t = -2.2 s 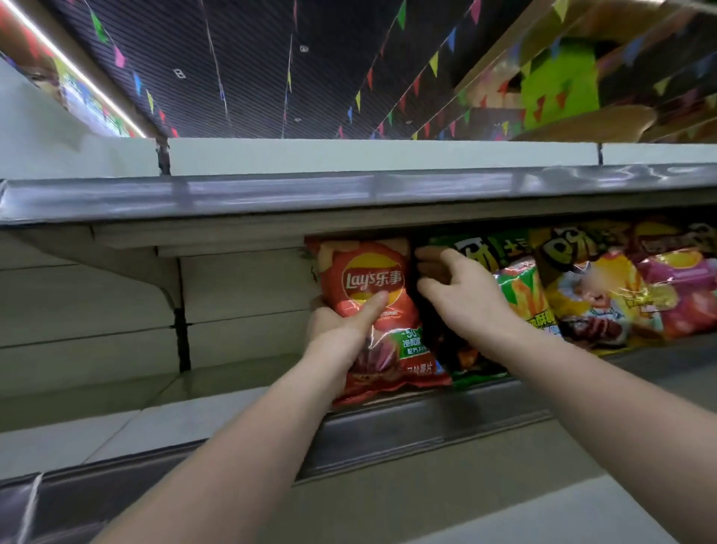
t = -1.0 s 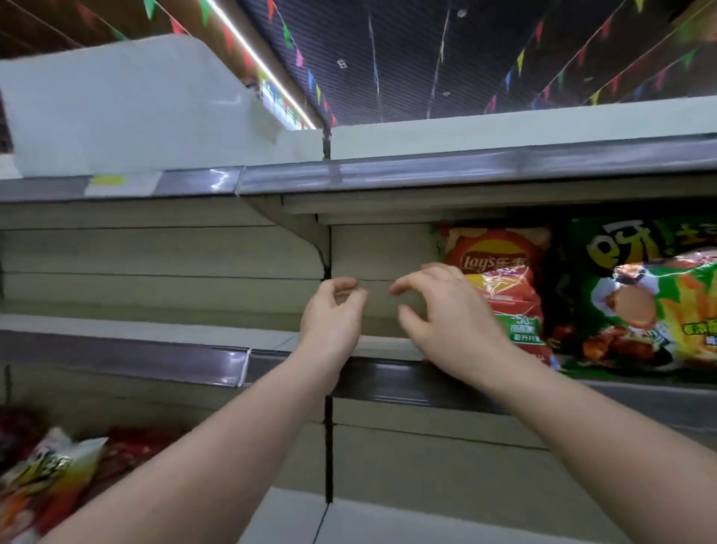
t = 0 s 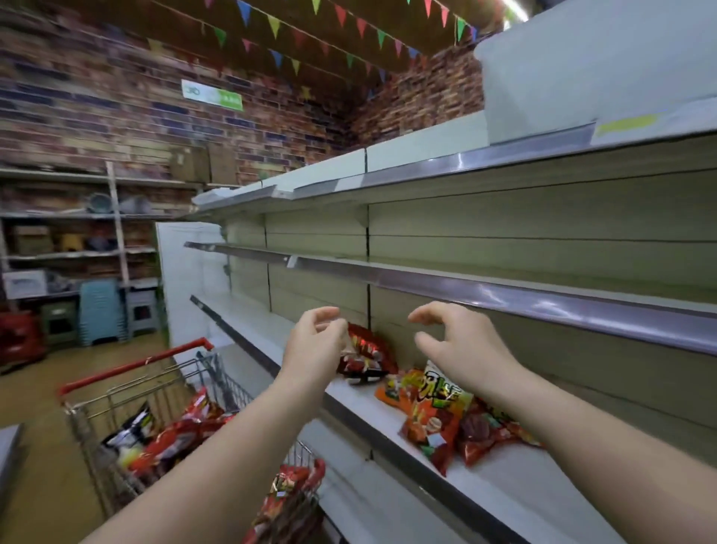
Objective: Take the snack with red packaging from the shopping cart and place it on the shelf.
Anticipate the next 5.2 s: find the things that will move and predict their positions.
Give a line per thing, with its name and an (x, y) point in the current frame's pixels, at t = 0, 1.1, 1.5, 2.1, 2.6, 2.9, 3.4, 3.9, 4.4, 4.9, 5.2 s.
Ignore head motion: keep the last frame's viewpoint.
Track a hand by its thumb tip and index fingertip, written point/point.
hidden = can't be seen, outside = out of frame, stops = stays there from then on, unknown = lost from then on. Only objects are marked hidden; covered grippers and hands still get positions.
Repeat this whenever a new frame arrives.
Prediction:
red Ya! Tudou tomato fries bag: (168, 442) (168, 442) (168, 442) (177, 436) (178, 455) (184, 465) (180, 462) (182, 435) (172, 432) (164, 378) (169, 335)
red Copico tomato chip bag with blue logo: (213, 426) (213, 426) (213, 426) (213, 426) (213, 426) (213, 426) (226, 426) (232, 425) (218, 424) (209, 371) (216, 331)
left hand: (339, 317)/(341, 306) (200, 432)/(199, 432) (166, 440)/(168, 440) (169, 417)/(165, 434) (181, 410)/(172, 455) (197, 442)/(171, 458) (189, 439)/(165, 455) (192, 420)/(164, 423) (185, 418)/(157, 415) (175, 370)/(147, 363) (179, 331)/(145, 321)
right hand: (417, 327)/(402, 310) (245, 415)/(237, 410) (203, 432)/(202, 427) (187, 432)/(191, 408) (195, 456)/(192, 431) (208, 463)/(199, 452) (236, 417)/(246, 419) (213, 413)/(223, 446) (204, 428)/(224, 428) (201, 373)/(223, 367) (207, 333)/(233, 324)

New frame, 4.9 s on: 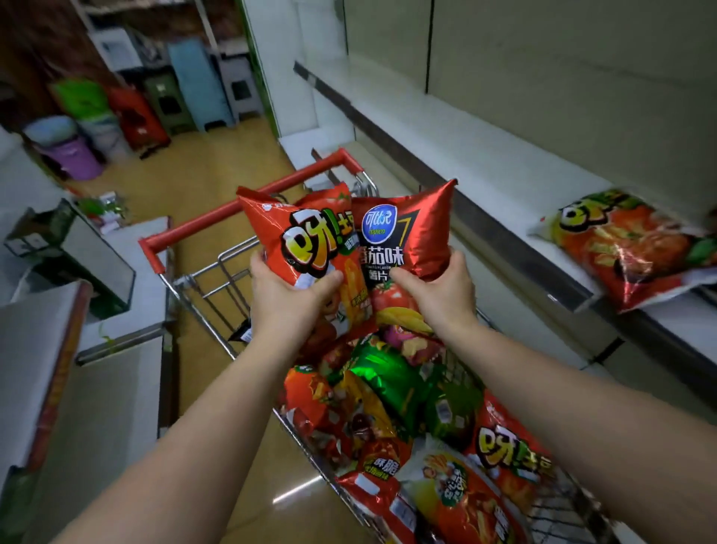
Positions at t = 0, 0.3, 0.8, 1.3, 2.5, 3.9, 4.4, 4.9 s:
red Ya! Tudou tomato fries bag: (314, 267) (317, 180) outside hidden hidden hidden hidden hidden
red Copico tomato chip bag with blue logo: (401, 256) (444, 172) outside hidden hidden hidden hidden hidden
left hand: (339, 268)/(273, 237) (353, 180)/(241, 135) outside unknown
right hand: (391, 268)/(429, 248) (433, 185)/(498, 150) outside unknown

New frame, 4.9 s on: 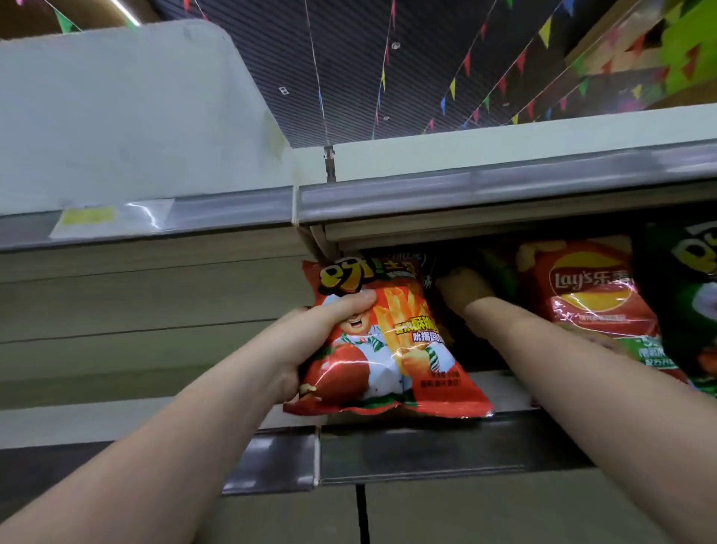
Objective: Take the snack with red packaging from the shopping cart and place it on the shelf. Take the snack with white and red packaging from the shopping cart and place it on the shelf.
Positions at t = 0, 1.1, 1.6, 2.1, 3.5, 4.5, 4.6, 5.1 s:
red Ya! Tudou tomato fries bag: (381, 340) (421, 310) (407, 311) (407, 311) hidden hidden hidden hidden
left hand: (385, 307)/(377, 329) (426, 299)/(397, 286) (359, 302)/(351, 300) (115, 365)/(114, 351) unknown
right hand: (441, 280)/(436, 286) (438, 295)/(450, 283) (381, 309)/(373, 294) (210, 344)/(199, 324) unknown

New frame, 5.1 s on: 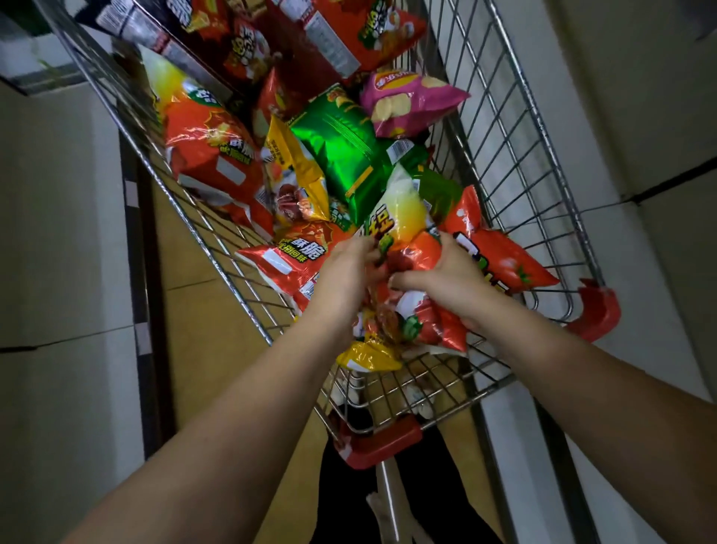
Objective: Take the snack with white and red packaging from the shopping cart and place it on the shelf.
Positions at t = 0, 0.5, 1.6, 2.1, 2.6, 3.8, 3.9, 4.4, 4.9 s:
pale green and red Ya! Tudou kimchi fries bag: (409, 264) (354, 245) (342, 244) (281, 151) hidden hidden hidden hidden hidden
red Ya! Tudou tomato fries bag: (491, 256) (491, 256) (444, 246) (439, 141) hidden hidden hidden hidden hidden
left hand: (374, 243)/(383, 246) (374, 227)/(331, 207) (371, 233)/(312, 209) (314, 120)/(208, 93) unknown
right hand: (384, 283)/(415, 239) (386, 256)/(378, 258) (399, 252)/(432, 236) (380, 158)/(436, 116) unknown

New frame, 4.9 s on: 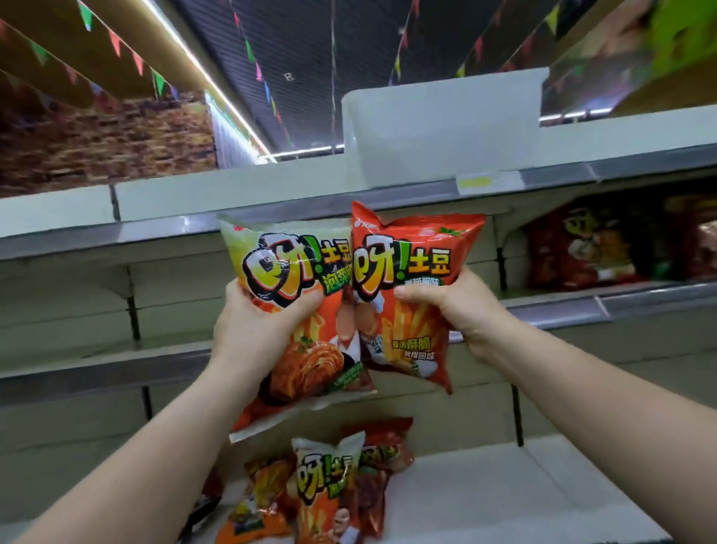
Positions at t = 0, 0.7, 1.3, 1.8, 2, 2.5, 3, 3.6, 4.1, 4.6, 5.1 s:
pale green and red Ya! Tudou kimchi fries bag: (299, 320) (459, 332) (617, 295) (631, 277) (617, 274) (604, 267) (626, 270) (569, 277) (513, 263) (495, 266) (487, 256)
red Ya! Tudou tomato fries bag: (409, 294) (603, 339) outside outside (694, 250) (630, 240) (640, 243) (646, 242) stops
left hand: (318, 286)/(268, 274) (496, 309)/(439, 291) (638, 260)/(575, 257) (668, 237)/(576, 248) (648, 234)/(566, 248) (610, 239)/(571, 245) (629, 241)/(581, 249) (563, 234)/(541, 260) (507, 248)/(501, 254) (493, 252)/(481, 253) (483, 267)/(462, 238)
right hand: (392, 291)/(405, 266) (579, 325)/(605, 304) outside outside/(714, 232) (686, 217)/(678, 231) (640, 214)/(638, 226) (663, 219)/(674, 211) (570, 246)/(553, 238) (518, 243)/(513, 235) (499, 249)/(498, 260) (499, 260)/(501, 251)

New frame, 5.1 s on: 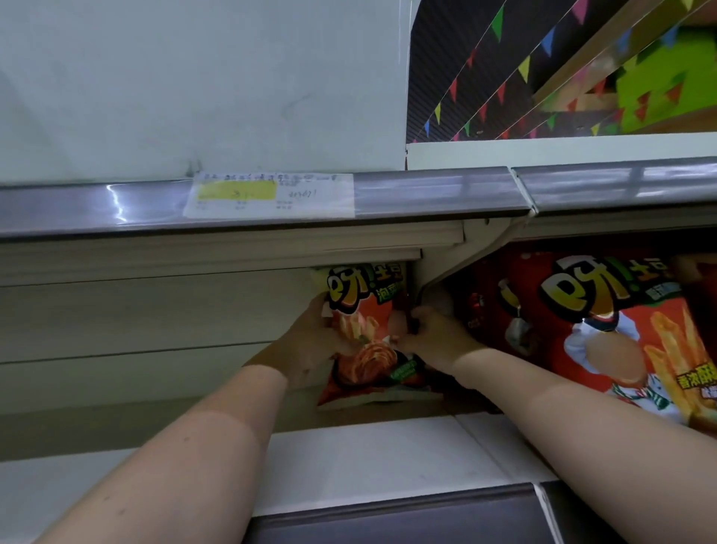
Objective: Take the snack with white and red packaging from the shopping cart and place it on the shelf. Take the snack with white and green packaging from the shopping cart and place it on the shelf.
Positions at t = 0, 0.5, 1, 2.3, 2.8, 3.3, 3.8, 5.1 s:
pale green and red Ya! Tudou kimchi fries bag: (365, 333) (363, 332) (342, 336) hidden hidden hidden hidden hidden
left hand: (357, 351)/(339, 296) (356, 332)/(327, 298) (284, 357)/(275, 328) unknown
right hand: (388, 339)/(400, 321) (390, 347)/(396, 318) (315, 354)/(331, 372) unknown

